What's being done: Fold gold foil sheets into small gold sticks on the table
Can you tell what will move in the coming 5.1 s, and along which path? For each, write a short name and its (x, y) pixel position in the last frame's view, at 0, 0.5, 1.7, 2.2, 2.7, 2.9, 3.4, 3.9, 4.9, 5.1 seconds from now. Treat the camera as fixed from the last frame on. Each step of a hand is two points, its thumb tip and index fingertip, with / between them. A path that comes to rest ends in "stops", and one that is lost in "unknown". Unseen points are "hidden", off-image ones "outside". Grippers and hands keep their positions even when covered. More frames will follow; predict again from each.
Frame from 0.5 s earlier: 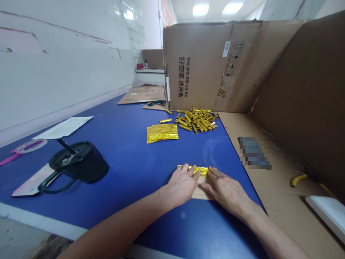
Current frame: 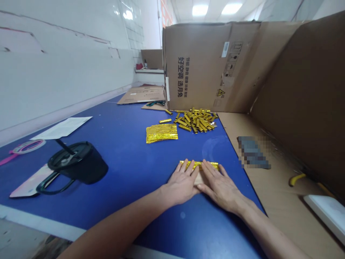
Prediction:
gold foil sheet with tan paper backing: (199, 175) (201, 174) (201, 172) (204, 175) (207, 184) stops
left hand: (204, 188)/(200, 167) (202, 199)/(198, 167) (189, 173)/(196, 168) (201, 189)/(197, 179) (202, 194)/(206, 186) (202, 194)/(207, 186) (202, 194)/(205, 186) (202, 193)/(208, 185) stops
right hand: (199, 186)/(200, 165) (213, 194)/(209, 167) (215, 176)/(211, 166) (217, 172)/(211, 166) (217, 171)/(210, 166) (218, 172)/(210, 167) (217, 172)/(211, 168) (214, 178)/(212, 165) stops

